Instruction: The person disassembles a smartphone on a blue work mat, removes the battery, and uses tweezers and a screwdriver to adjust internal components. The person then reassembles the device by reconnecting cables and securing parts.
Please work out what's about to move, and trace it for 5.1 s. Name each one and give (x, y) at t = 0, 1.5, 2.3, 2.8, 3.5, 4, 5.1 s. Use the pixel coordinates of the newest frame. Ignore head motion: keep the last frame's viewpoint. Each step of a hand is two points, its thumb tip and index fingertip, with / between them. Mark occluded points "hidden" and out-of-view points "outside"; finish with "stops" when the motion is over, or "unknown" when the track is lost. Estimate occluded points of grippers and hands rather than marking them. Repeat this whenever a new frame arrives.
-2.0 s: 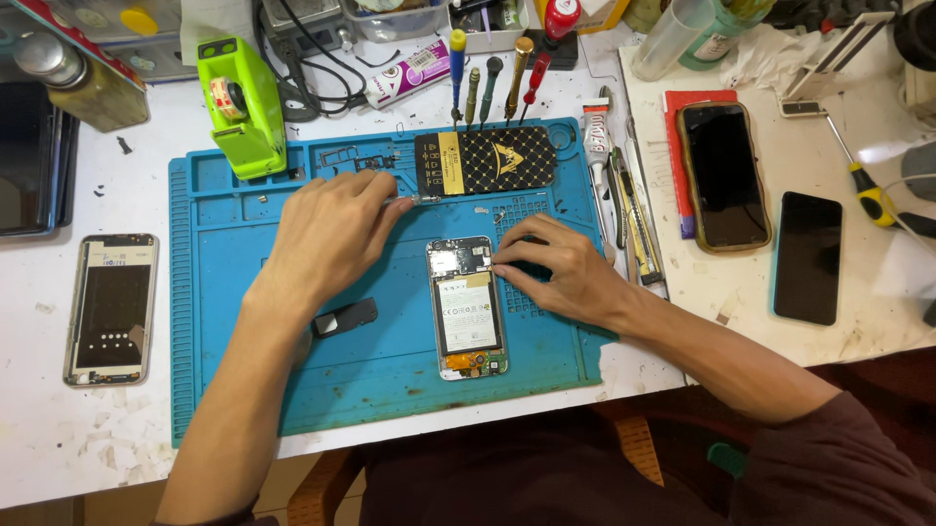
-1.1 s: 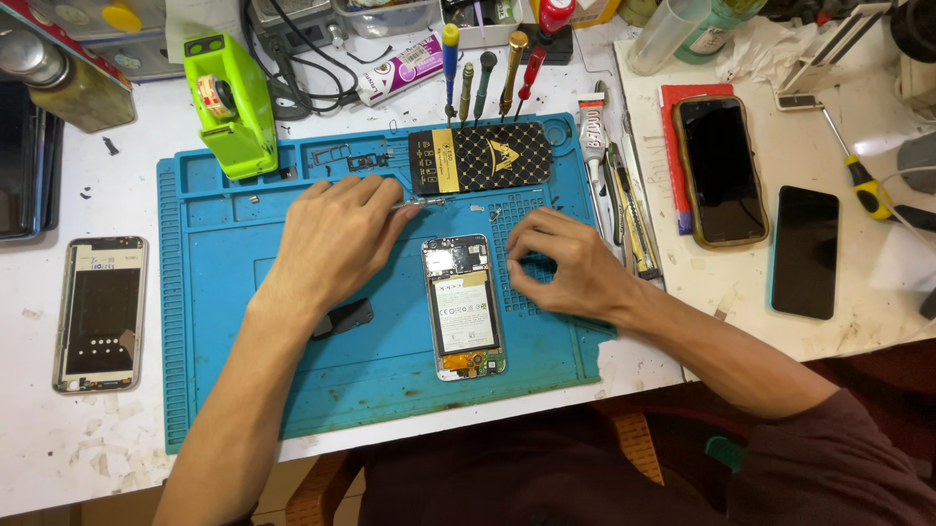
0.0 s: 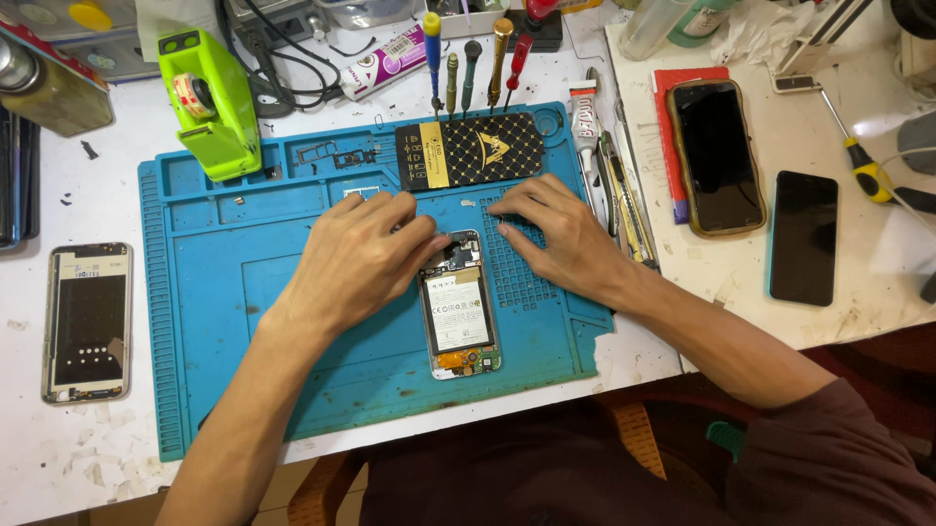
silver precision screwdriver: hidden hidden hidden hidden hidden (461, 215) (418, 285)
left hand: (440, 233)/(421, 240) (485, 216)/(486, 221) (462, 218)/(485, 201) (462, 225)/(497, 194) (469, 206)/(481, 194) (428, 204)/(437, 203) (437, 271)/(444, 269)
right hand: (503, 224)/(492, 215) (501, 254)/(505, 253) (501, 257)/(500, 258) (500, 260)/(501, 259) (501, 258)/(506, 259) (501, 253)/(505, 254) (488, 274)/(482, 267)

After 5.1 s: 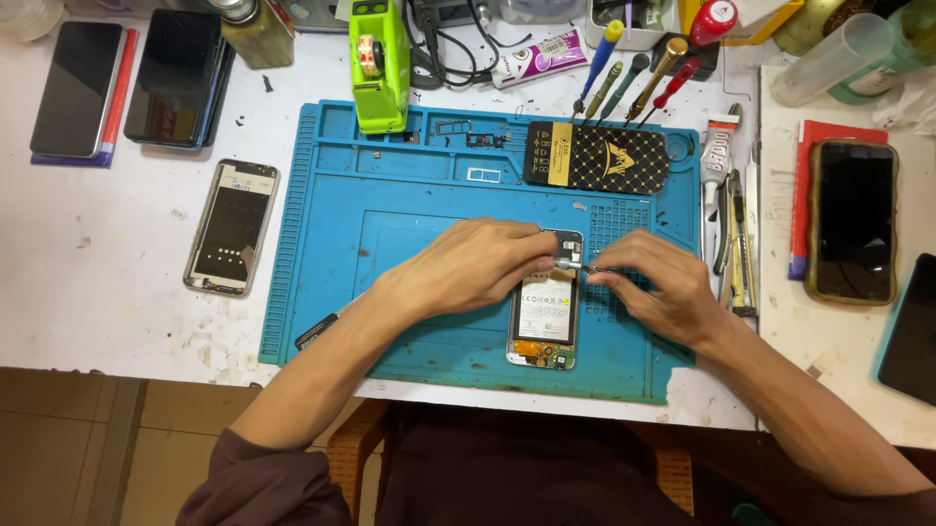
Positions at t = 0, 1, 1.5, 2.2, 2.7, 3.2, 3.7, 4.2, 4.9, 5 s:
silver precision screwdriver: (547, 263) (453, 225) stops
curved metal tweezers: hidden (732, 304) hidden hidden hidden (724, 299) (571, 220) (544, 244) stops
left hand: (549, 258)/(553, 259) (458, 208)/(422, 211) (457, 208)/(427, 207) (461, 214)/(428, 210) (461, 216)/(428, 211) (496, 204)/(477, 201) (554, 222)/(559, 231) (519, 242)/(515, 255) (508, 251)/(518, 259) (512, 253)/(523, 256)
right hand: (592, 275)/(588, 267) (712, 276)/(757, 290) (721, 277)/(751, 268) (753, 270)/(758, 273) (731, 276)/(751, 264) (749, 281)/(753, 276) (594, 243)/(594, 213) (582, 263)/(585, 231) stops

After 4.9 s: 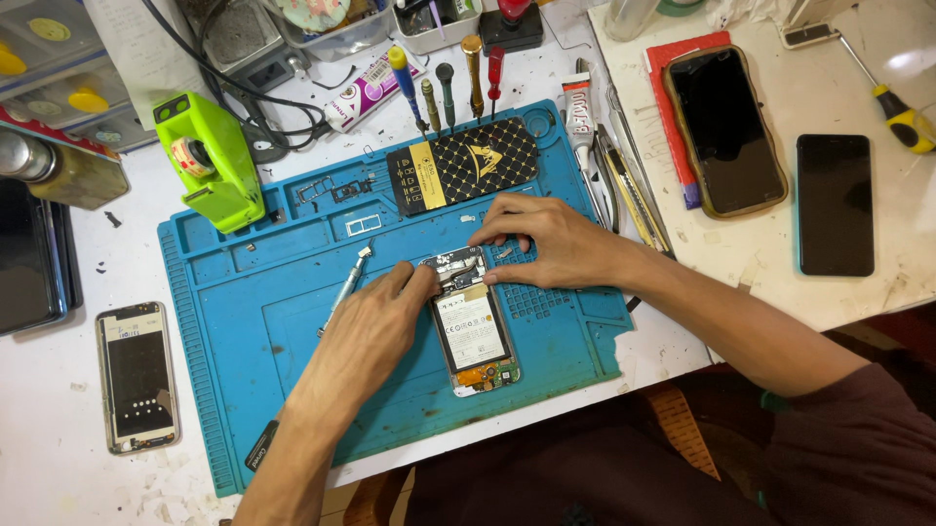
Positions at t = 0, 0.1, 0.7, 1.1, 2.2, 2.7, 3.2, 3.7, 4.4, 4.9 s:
curved metal tweezers: (446, 275) (447, 273) (447, 275) (448, 251) (466, 261) stops
tiny metal bracket: (503, 251) (503, 251) hidden hidden hidden (521, 195) (506, 216) (489, 246) hidden hidden
left hand: (410, 295)/(424, 298) (414, 296)/(427, 294) (429, 291)/(422, 297) (457, 267)/(446, 260) (450, 265)/(455, 257) stops
right hand: (484, 279)/(476, 246) (484, 279)/(476, 245) (482, 257)/(475, 247) (471, 250)/(471, 246) (507, 252)/(495, 243) (529, 208)/(532, 200) (512, 224)/(493, 205) (491, 252)/(478, 237) (476, 258)/(467, 246) (477, 254)/(469, 243)

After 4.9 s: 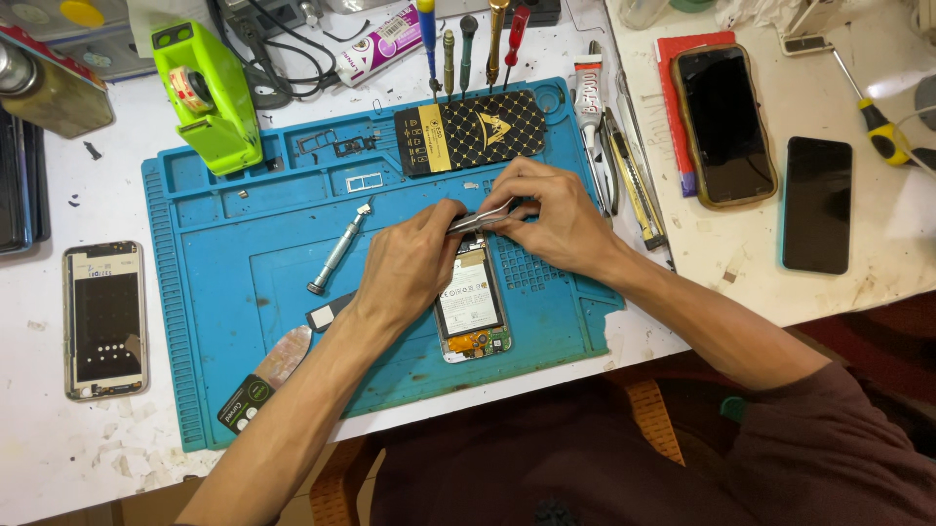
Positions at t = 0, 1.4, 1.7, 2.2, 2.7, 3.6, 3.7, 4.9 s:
right hand: (486, 218)/(480, 206) (486, 227)/(483, 209) (487, 228)/(484, 212) (487, 230)/(484, 213) (488, 231)/(483, 215) (510, 215)/(508, 209) (507, 214)/(507, 207) (477, 184)/(474, 176)

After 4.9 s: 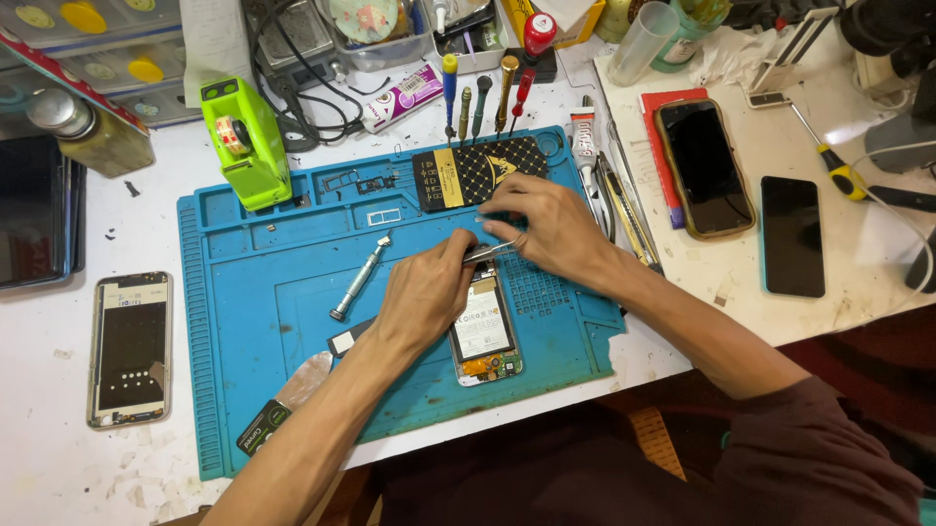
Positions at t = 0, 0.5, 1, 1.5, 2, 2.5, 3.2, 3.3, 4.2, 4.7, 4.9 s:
curved metal tweezers: (480, 254) (478, 251) (477, 252) (480, 251) (479, 252) (479, 251) (478, 252) (477, 252) (480, 252) (473, 253) (463, 238)
right hand: (489, 217)/(485, 211) (484, 212)/(484, 216) (517, 250)/(508, 245) (506, 264)/(493, 253) (500, 262)/(498, 235) (501, 249)/(490, 237) (493, 259)/(490, 213) (495, 258)/(490, 214) (502, 248)/(487, 240) (493, 245)/(489, 239) (492, 246)/(490, 240)

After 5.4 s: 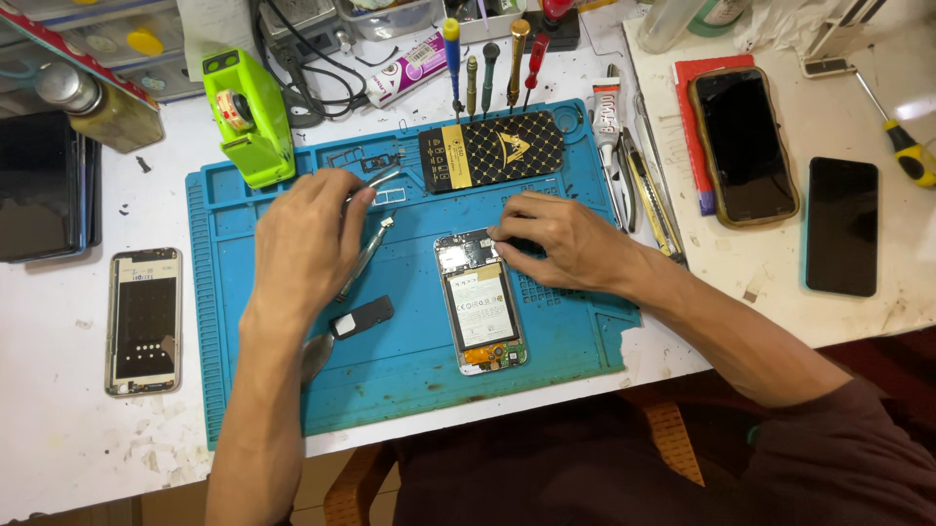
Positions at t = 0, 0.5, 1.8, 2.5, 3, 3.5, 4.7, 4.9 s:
silver precision screwdriver: (364, 257) hidden (450, 244) (446, 227) stops
curved metal tweezers: (369, 187) (519, 240) hidden hidden hidden hidden hidden hidden
left hand: (370, 187)/(360, 198) (463, 251)/(452, 270) (438, 256)/(435, 249) (433, 223)/(423, 235) (431, 225)/(423, 231) (429, 226)/(418, 232) (434, 228)/(416, 239) (437, 229)/(423, 232)
right hand: (499, 244)/(500, 245) (516, 210)/(510, 210) (499, 243)/(485, 230) (506, 214)/(497, 212) (505, 213)/(497, 205) (505, 217)/(495, 208) stops

